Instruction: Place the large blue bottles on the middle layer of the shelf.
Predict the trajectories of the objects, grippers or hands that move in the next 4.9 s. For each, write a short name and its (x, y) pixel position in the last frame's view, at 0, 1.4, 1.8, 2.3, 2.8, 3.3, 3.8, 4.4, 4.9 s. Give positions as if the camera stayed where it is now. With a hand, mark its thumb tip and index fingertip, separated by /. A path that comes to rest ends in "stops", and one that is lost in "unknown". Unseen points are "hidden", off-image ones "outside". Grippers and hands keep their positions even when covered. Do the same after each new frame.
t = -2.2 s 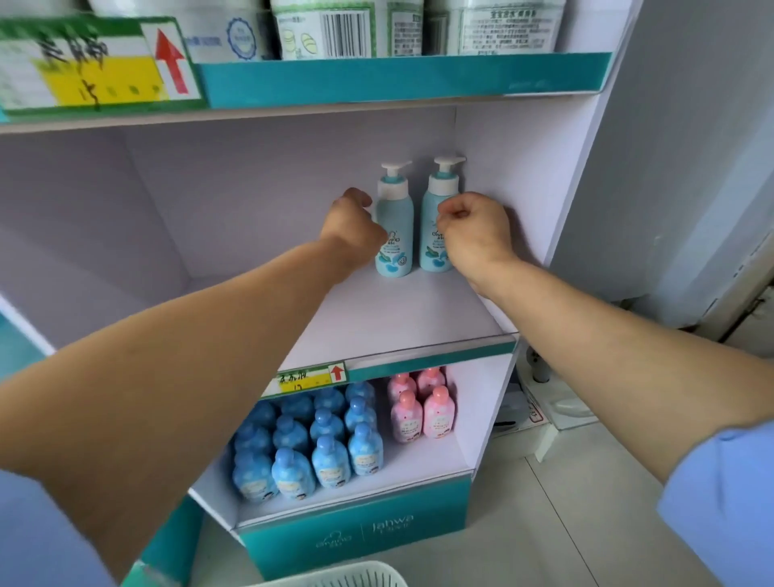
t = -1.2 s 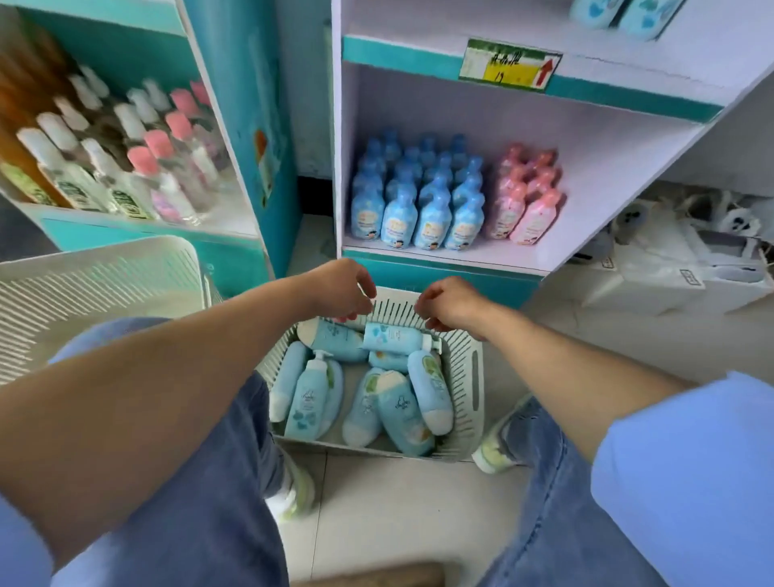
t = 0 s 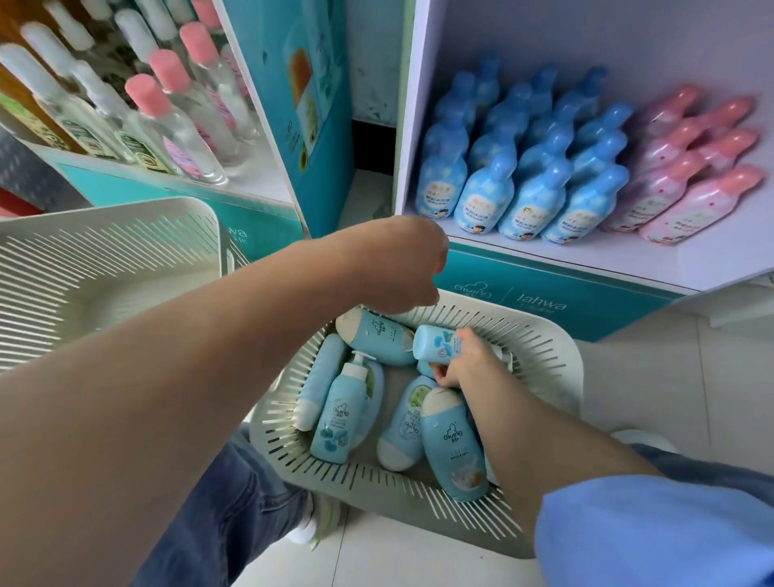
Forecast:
light blue pump bottle: (440, 345) (576, 329) (564, 335) (557, 325) (614, 275) outside hidden outside outside
blue bottle with white cap and green label: hidden (506, 443) (492, 435) (422, 407) (458, 391) (578, 363) hidden hidden hidden
left hand: (447, 285)/(447, 259) (504, 424)/(525, 413) (489, 437)/(523, 420) (413, 430)/(459, 388) (494, 407)/(471, 335) (655, 375)/(549, 260) unknown
right hand: (444, 328)/(442, 342) (563, 347)/(582, 301) (553, 351)/(570, 307) (544, 341)/(561, 297) (590, 300)/(621, 243) outside unknown

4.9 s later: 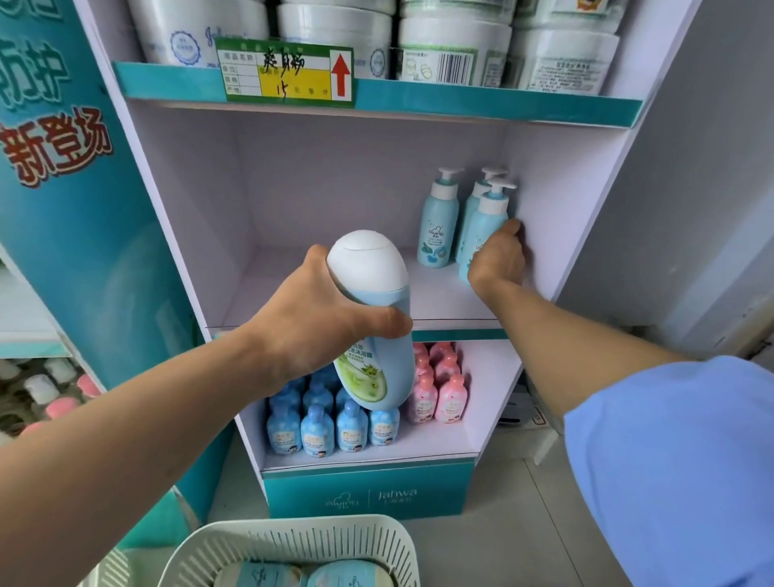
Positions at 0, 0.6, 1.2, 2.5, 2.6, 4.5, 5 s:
blue bottle with white cap and green label: (373, 321) (379, 314) (469, 221) (347, 225) stops
teal bottle with beige cap: (350, 575) (350, 575) (350, 575) (350, 575) (350, 575) outside outside
left hand: (411, 322)/(368, 262) (421, 252)/(376, 276) (387, 277)/(382, 287) (301, 302)/(311, 296) (295, 338)/(304, 333) outside outside/(278, 559)
right hand: (494, 242)/(511, 229) (391, 331)/(380, 287) (438, 244)/(465, 210) (390, 229)/(392, 216) (372, 235)/(371, 216) outside unknown

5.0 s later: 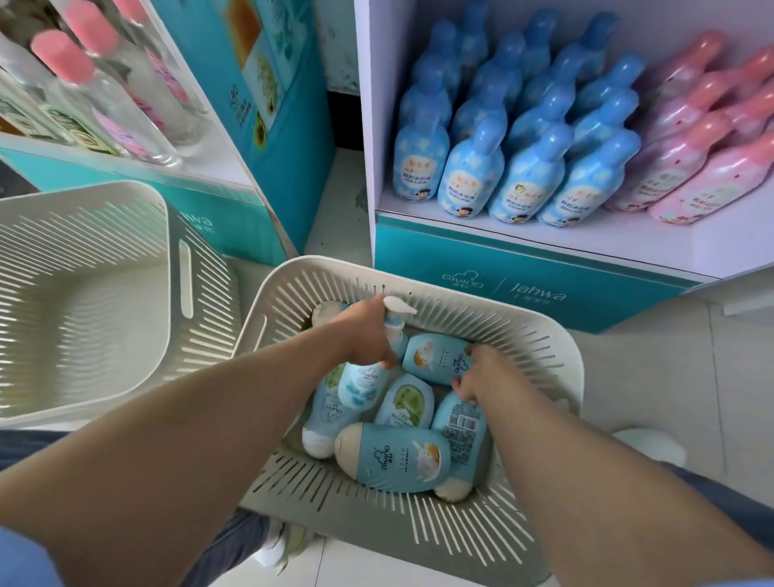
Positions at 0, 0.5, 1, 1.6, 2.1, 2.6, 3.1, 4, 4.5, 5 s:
teal bottle with beige cap: (442, 358) (443, 359) (441, 351) (534, 285) hidden hidden outside outside stops
light blue pump bottle: (369, 363) (387, 342) (378, 351) hidden hidden hidden hidden hidden hidden hidden
left hand: (396, 362)/(387, 316) (410, 348)/(397, 304) (407, 355)/(391, 309) (440, 440)/(401, 278) unknown

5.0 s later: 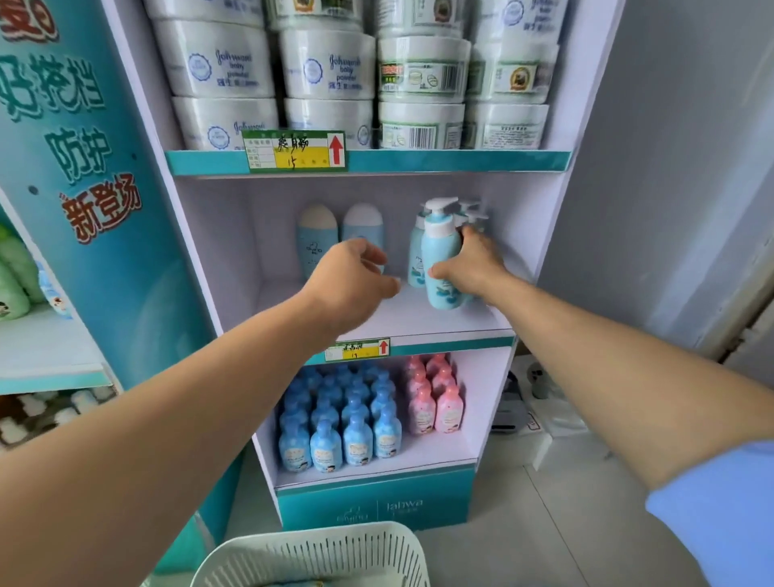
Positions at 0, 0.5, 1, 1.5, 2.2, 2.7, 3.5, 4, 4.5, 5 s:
light blue pump bottle: (441, 257) (422, 258) (432, 261) stops
teal bottle with beige cap: outside outside outside outside outside outside outside (289, 568) (338, 512) (388, 428)
blue bottle with white cap and green label: outside outside outside outside outside outside outside outside outside (285, 522)
left hand: (401, 280)/(391, 262) (363, 294)/(373, 285) (355, 324)/(364, 315) (296, 530)/(301, 532) outside outside outside outside (259, 584)/(259, 549) (269, 505)/(275, 477)
right hand: (428, 271)/(452, 243) (413, 266)/(433, 249) (445, 260)/(448, 243) (332, 471)/(325, 460) outside outside outside/(288, 572) outside/(295, 550) (328, 532)/(343, 482) (364, 444)/(387, 394)

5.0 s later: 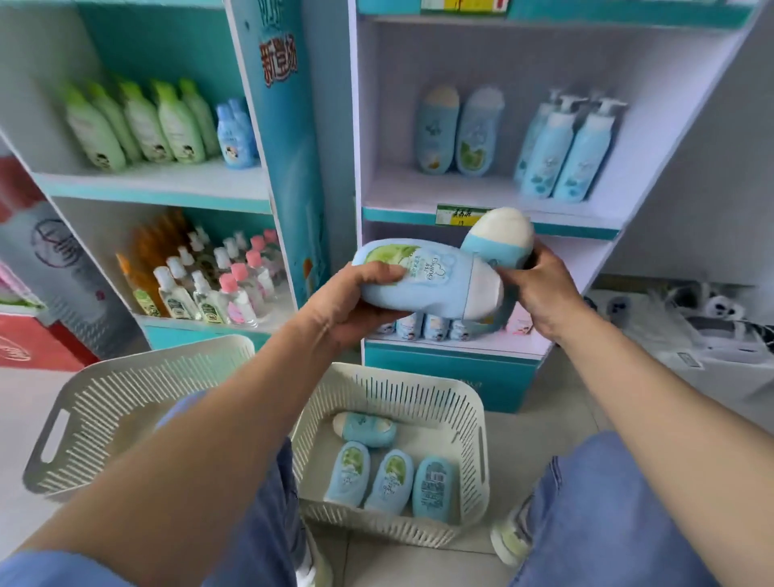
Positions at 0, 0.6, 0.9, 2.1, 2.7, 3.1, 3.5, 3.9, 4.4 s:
teal bottle with beige cap: (497, 260) (508, 212) (500, 197) (429, 132) (403, 135) (400, 130) (405, 121) (405, 105) (404, 79)
blue bottle with white cap and green label: (427, 280) (393, 180) (385, 187) (390, 116) (369, 117) (355, 120) (365, 122) (416, 111) (415, 133)
left hand: (409, 278)/(410, 267) (383, 196)/(394, 196) (398, 199)/(404, 199) (416, 168)/(398, 147) (393, 163)/(371, 148) (377, 171)/(360, 149) (388, 172)/(369, 150) (443, 165)/(414, 141) (403, 152)/(401, 121)
right hand: (475, 268)/(496, 241) (496, 213)/(514, 187) (489, 198)/(506, 173) (410, 139)/(428, 118) (396, 171)/(409, 162) (403, 158)/(415, 157) (400, 157)/(408, 162) (446, 103)/(435, 118) (408, 147)/(417, 132)

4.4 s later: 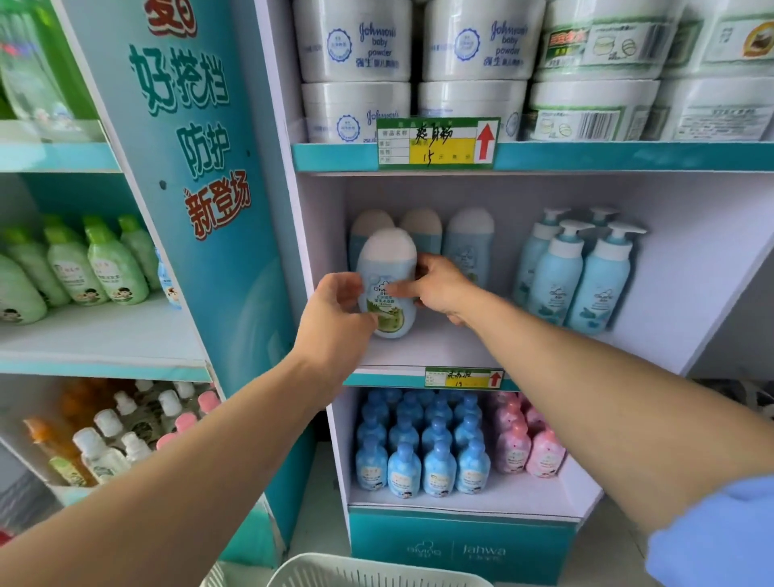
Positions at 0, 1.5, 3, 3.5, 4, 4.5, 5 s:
blue bottle with white cap and green label: (387, 283) hidden hidden hidden (372, 269) stops
teal bottle with beige cap: outside outside outside outside outside (482, 482) (487, 281)
blue bottle with white cap and green label: outside outside outside outside outside outside (350, 503)
left hand: (371, 316)/(367, 276) outside outside outside outside outside (340, 503)/(361, 475)
right hand: (381, 292)/(392, 269) outside outside outside outside (482, 499)/(455, 415) (450, 312)/(479, 278)

